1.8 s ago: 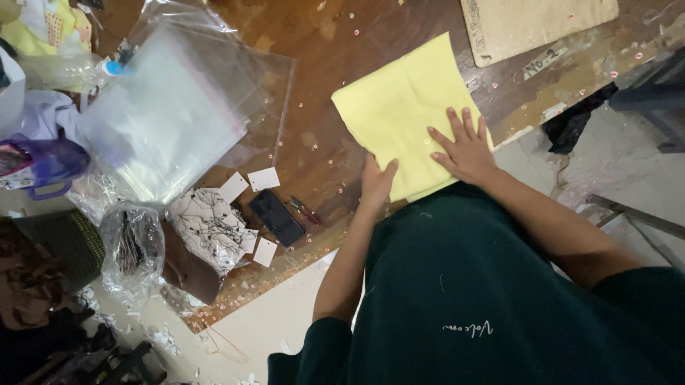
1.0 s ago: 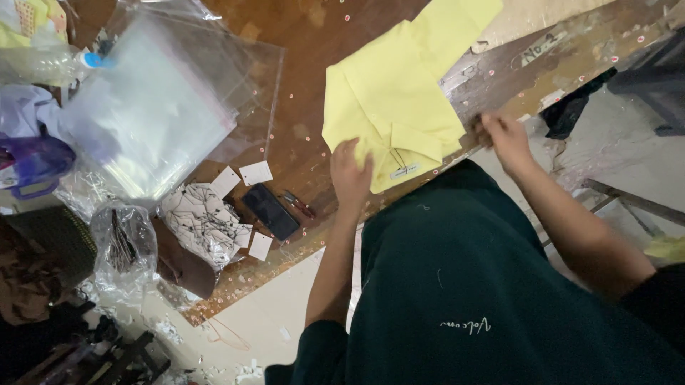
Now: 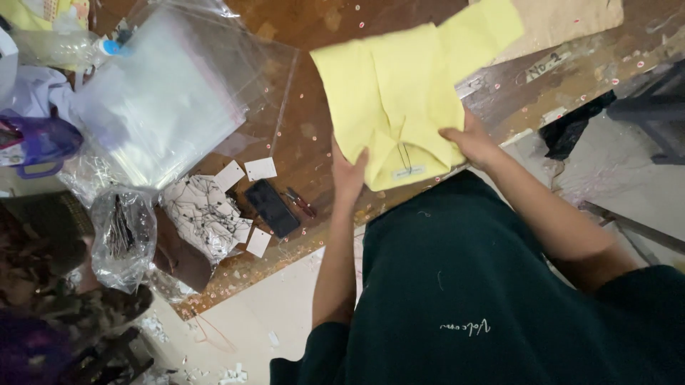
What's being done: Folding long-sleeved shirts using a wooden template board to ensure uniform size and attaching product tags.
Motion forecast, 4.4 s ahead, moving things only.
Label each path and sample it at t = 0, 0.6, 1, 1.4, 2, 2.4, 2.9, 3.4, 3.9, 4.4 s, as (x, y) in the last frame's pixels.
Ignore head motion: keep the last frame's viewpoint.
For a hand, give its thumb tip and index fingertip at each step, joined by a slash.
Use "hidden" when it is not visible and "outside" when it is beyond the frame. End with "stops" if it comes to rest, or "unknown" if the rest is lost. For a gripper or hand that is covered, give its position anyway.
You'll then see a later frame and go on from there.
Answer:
yellow long-sleeved shirt: (392, 105) (402, 120) (399, 124) (400, 122) (401, 118) (426, 40) outside outside stops
left hand: (369, 147)/(334, 129) (428, 184)/(427, 156) (427, 187)/(426, 158) (362, 164)/(340, 159) (374, 152)/(354, 152) (403, 86)/(389, 79) outside outside (441, 130)/(438, 98) (468, 194)/(478, 166)
right hand: (436, 129)/(443, 112) (483, 69)/(493, 75) (437, 119)/(428, 107) (455, 110)/(465, 102) (437, 105)/(449, 87) (469, 16)/(456, 6) unknown

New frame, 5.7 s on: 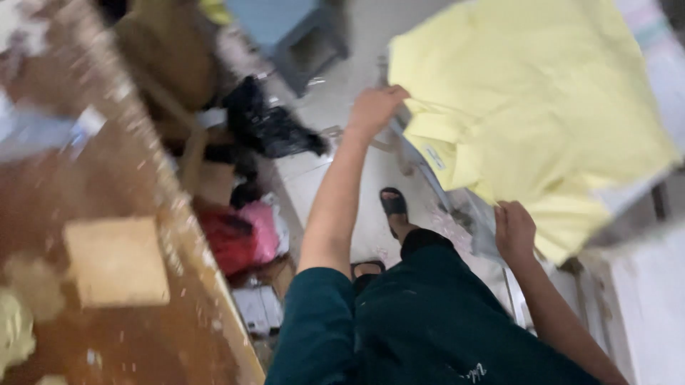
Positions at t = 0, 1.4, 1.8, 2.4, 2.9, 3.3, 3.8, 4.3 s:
yellow long-sleeved shirt: (535, 107) (248, 277) (159, 237) (142, 369) (170, 333) (142, 337) (133, 342) (130, 348)
left hand: (400, 101)/(405, 100) outside/(224, 384) (160, 368)/(169, 358) outside outside outside outside outside
right hand: (495, 207)/(499, 208) (253, 223)/(247, 222) (92, 230)/(78, 233) outside (132, 334)/(121, 319) (60, 338)/(48, 327) (63, 330)/(46, 322) unknown

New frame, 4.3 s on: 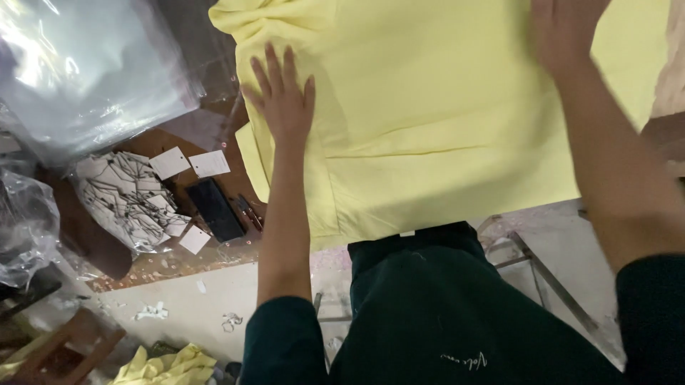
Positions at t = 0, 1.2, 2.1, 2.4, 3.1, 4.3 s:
yellow long-sleeved shirt: (439, 102) (443, 107) (448, 112) (430, 145) (440, 128) (440, 128)
wooden template board: (672, 75) (672, 75) hidden hidden (290, 205) (288, 203)
left hand: (313, 79)/(290, 51) (359, 196)/(362, 195) (330, 242)/(319, 232) (306, 251)/(297, 243) (261, 221)/(248, 210) (294, 274)/(303, 275)

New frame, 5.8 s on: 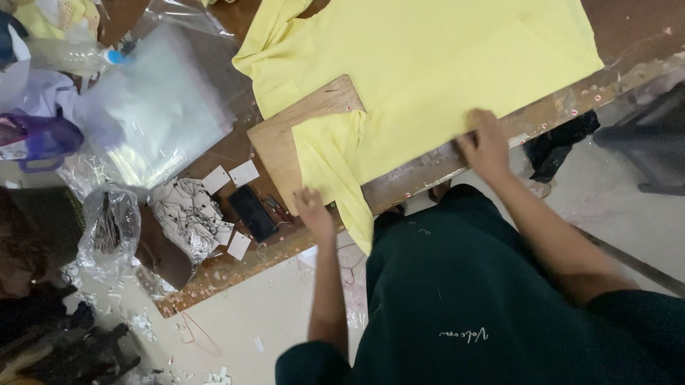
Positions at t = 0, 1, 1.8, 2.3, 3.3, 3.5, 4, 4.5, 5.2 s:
yellow long-sleeved shirt: (423, 75) (416, 76) (415, 76) (404, 74) (399, 88) (400, 89) (426, 69) (426, 68) (413, 63)
left hand: (315, 190)/(309, 193) (342, 218)/(345, 225) (338, 181)/(351, 172) (356, 177)/(357, 164) (346, 183)/(340, 171) (345, 180)/(340, 167) (335, 178)/(333, 167) (375, 145)/(361, 126) (263, 56)/(249, 68)
right hand: (463, 136)/(471, 113) (583, 64)/(587, 62) (403, 187)/(404, 145) (376, 181)/(369, 152) (388, 33)/(383, 11) outside (545, 35)/(523, 11) (481, 63)/(477, 51) outside

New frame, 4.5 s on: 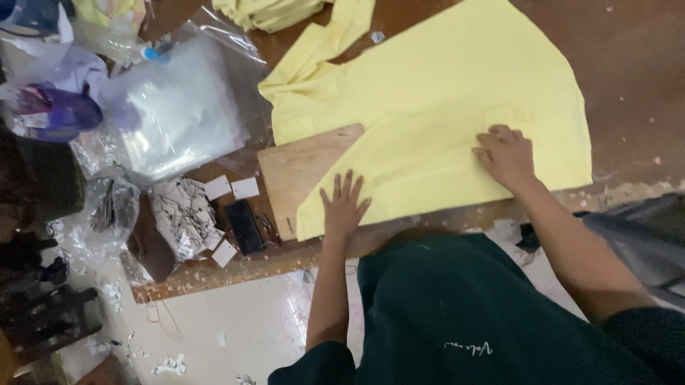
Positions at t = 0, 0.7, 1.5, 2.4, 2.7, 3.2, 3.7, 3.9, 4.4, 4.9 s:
yellow long-sleeved shirt: (433, 134) (411, 108) (422, 156) (412, 157) (410, 149) (381, 160) (388, 163) (393, 172) (416, 168) (413, 166)
left hand: (369, 199)/(361, 178) (286, 91)/(271, 97) (292, 184)/(290, 174) (287, 193)/(290, 176) (293, 184)/(289, 173) (288, 178)/(291, 181) (299, 187)/(307, 185) (341, 208)/(345, 195) (307, 203)/(307, 198) (310, 212)/(310, 213)
right hand: (480, 151)/(480, 137) (463, 11)/outside (515, 137)/(510, 130) (466, 142)/(466, 131) (354, 71)/(359, 68) (336, 51)/(338, 47) (336, 272)/(334, 275) (333, 280)/(331, 274) (326, 133)/(342, 109) (355, 173)/(354, 164)

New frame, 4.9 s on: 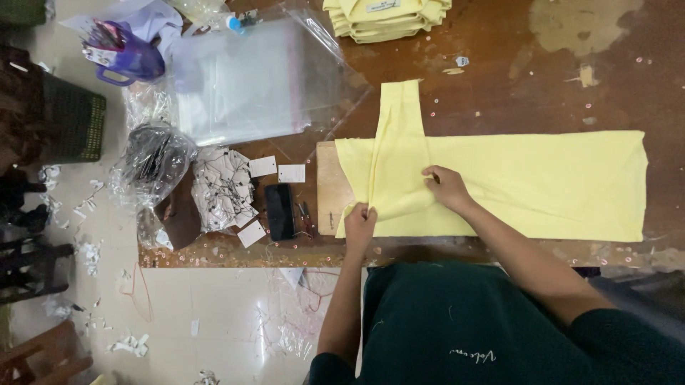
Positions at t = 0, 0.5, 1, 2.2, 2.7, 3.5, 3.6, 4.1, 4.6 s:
yellow long-sleeved shirt: (490, 187) (483, 183) (484, 178) (514, 182) (505, 185) (468, 187) stops
left hand: (372, 210)/(370, 211) (370, 208)/(364, 196) (370, 202)/(363, 188) (502, 193)/(493, 172) (637, 251)/(623, 215) (569, 242)/(574, 234) (548, 240)/(552, 230) (614, 234)/(608, 220) (587, 218)/(563, 190)
right hand: (425, 181)/(423, 173) (420, 187)/(418, 180) (421, 189)/(418, 181) (645, 156)/(670, 137) (649, 158)/(677, 135) (576, 149)/(571, 142) (559, 154)/(557, 149) (543, 158)/(529, 159) (588, 199)/(567, 187)

